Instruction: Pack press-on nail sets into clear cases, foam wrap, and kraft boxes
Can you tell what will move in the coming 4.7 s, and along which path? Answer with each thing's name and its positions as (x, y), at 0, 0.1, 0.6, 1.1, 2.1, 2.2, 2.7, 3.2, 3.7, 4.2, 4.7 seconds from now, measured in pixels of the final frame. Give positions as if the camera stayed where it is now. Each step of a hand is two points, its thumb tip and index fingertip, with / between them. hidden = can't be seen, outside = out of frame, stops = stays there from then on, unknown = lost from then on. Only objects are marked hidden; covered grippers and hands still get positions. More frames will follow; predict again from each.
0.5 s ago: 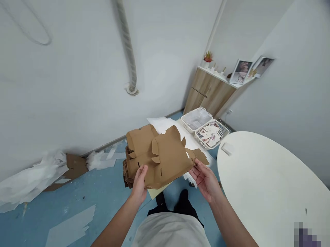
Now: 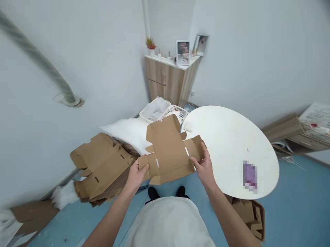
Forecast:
kraft cardboard mailer box: (171, 155) (183, 155) (220, 161) (220, 160) (220, 157) (218, 157) (216, 157) (217, 158) (218, 157) (214, 157) (214, 158)
left hand: (149, 164)/(146, 155) (161, 161)/(157, 153) (201, 155)/(199, 147) (205, 151)/(207, 146) (207, 163)/(211, 163) (206, 162)/(210, 164) (204, 163)/(206, 167) (206, 162)/(214, 154) (204, 164)/(214, 152) (199, 163)/(199, 146) (202, 155)/(199, 150)
right hand: (193, 157)/(201, 145) (209, 159)/(223, 148) (244, 177)/(239, 170) (239, 178)/(237, 172) (232, 161)/(230, 155) (230, 161)/(229, 154) (230, 163)/(225, 156) (231, 167)/(225, 164) (227, 165)/(226, 158) (215, 172)/(219, 156) (215, 172)/(219, 157)

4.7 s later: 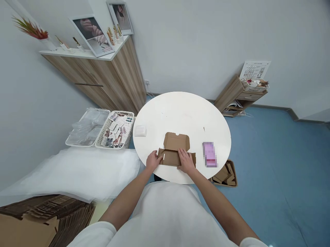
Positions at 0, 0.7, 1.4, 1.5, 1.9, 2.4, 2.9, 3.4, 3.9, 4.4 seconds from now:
kraft cardboard mailer box: (174, 154) (175, 153) (174, 154) (175, 154) (176, 151) (177, 151) (178, 150) (183, 146) (183, 145) (180, 145)
left hand: (161, 157)/(157, 152) (165, 158)/(162, 154) (166, 161)/(165, 158) (170, 163)/(165, 153) (172, 170)/(168, 149) (174, 170)/(168, 149) (177, 171)/(170, 149) (181, 163)/(170, 145) (175, 158)/(171, 153) (173, 161)/(166, 156)
right hand: (179, 168)/(178, 150) (179, 170)/(177, 151) (181, 171)/(178, 151) (181, 171)/(178, 151) (183, 165)/(184, 149) (192, 158)/(190, 155) (189, 157)/(189, 154) (193, 155)/(193, 148) (192, 155)/(194, 150) (188, 157)/(193, 149)

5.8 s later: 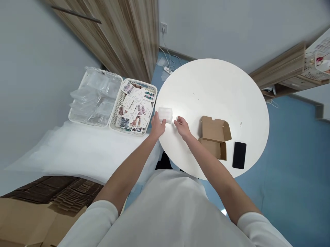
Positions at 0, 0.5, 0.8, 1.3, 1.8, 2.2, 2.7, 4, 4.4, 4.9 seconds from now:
white foam-wrapped nail case: (166, 115) (167, 120) (178, 126) (224, 147) (221, 152) (226, 155) (229, 157) (242, 168) stops
left hand: (165, 120)/(157, 112) (163, 121)/(161, 117) (172, 127)/(169, 124) (209, 147)/(207, 140) (207, 156)/(207, 149) (208, 157)/(209, 151) (208, 158)/(209, 151) (203, 137)/(196, 133) (208, 131)/(206, 133) (199, 133)/(205, 135)
right hand: (175, 121)/(178, 117) (172, 123)/(174, 119) (183, 131)/(184, 125) (218, 150)/(220, 146) (215, 154)/(213, 149) (229, 161)/(232, 154) (231, 161)/(234, 156) (233, 143)/(228, 139) (235, 138)/(225, 139) (233, 152)/(231, 139)

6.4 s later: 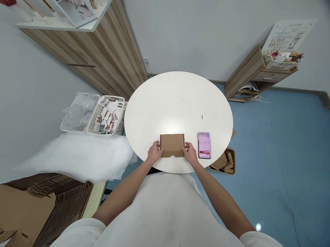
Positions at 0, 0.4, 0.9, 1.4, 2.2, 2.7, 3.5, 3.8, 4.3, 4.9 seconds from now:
left hand: (163, 148)/(159, 141) (162, 157)/(160, 144) (157, 158)/(158, 144) (154, 147)/(158, 140) (152, 146)/(156, 141) (152, 147)/(157, 141) (155, 148)/(157, 142) (157, 154)/(158, 149) (163, 158)/(159, 147) (165, 157)/(161, 147)
right hand: (183, 148)/(185, 143) (180, 158)/(183, 146) (179, 162)/(179, 148) (180, 152)/(179, 145) (178, 152)/(178, 144) (179, 152)/(176, 145) (177, 150)/(179, 144) (177, 156)/(178, 152) (179, 161)/(185, 154) (182, 161)/(185, 153)

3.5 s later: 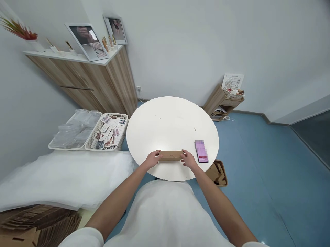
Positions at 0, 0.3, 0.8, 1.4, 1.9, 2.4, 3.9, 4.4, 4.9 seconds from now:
kraft cardboard mailer box: (171, 156) (173, 157) (174, 160) (177, 159) (235, 165) (252, 168) hidden hidden hidden
left hand: (163, 155)/(162, 151) (164, 161)/(164, 157) (169, 166)/(163, 158) (172, 164)/(166, 156) (232, 168)/(226, 157) (248, 174)/(242, 165) (135, 182)/(133, 179) (116, 164)/(113, 161) (105, 146)/(105, 142)
right hand: (182, 155)/(182, 151) (183, 160)/(183, 158) (183, 167)/(187, 161) (187, 166)/(187, 159) (245, 175)/(244, 172) (255, 181)/(259, 178) (156, 175)/(152, 177) (131, 159)/(127, 159) (111, 144)/(107, 144)

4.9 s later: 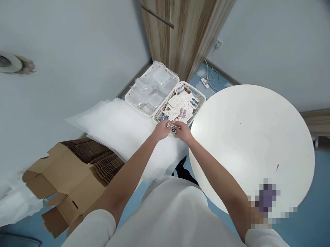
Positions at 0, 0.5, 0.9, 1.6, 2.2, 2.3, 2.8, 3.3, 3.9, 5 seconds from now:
press-on nail set card: (171, 125) (168, 119) (173, 118) (207, 151) (270, 215) (274, 223) (272, 215) (271, 212) (271, 217) (206, 146)
left hand: (171, 127)/(171, 121) (170, 125)/(167, 115) (172, 124)/(169, 114) (203, 153)/(203, 153) (267, 220)/(262, 208) (269, 221)/(264, 207) (268, 218)/(257, 209) (267, 214)/(257, 205) (262, 225)/(273, 205) (201, 151)/(203, 139)
right hand: (176, 128)/(172, 125) (170, 122)/(169, 119) (177, 121)/(176, 119) (217, 154)/(214, 149) (283, 226)/(273, 212) (287, 230)/(276, 216) (286, 225)/(275, 212) (288, 226)/(277, 209) (276, 229)/(277, 206) (209, 155)/(212, 142)

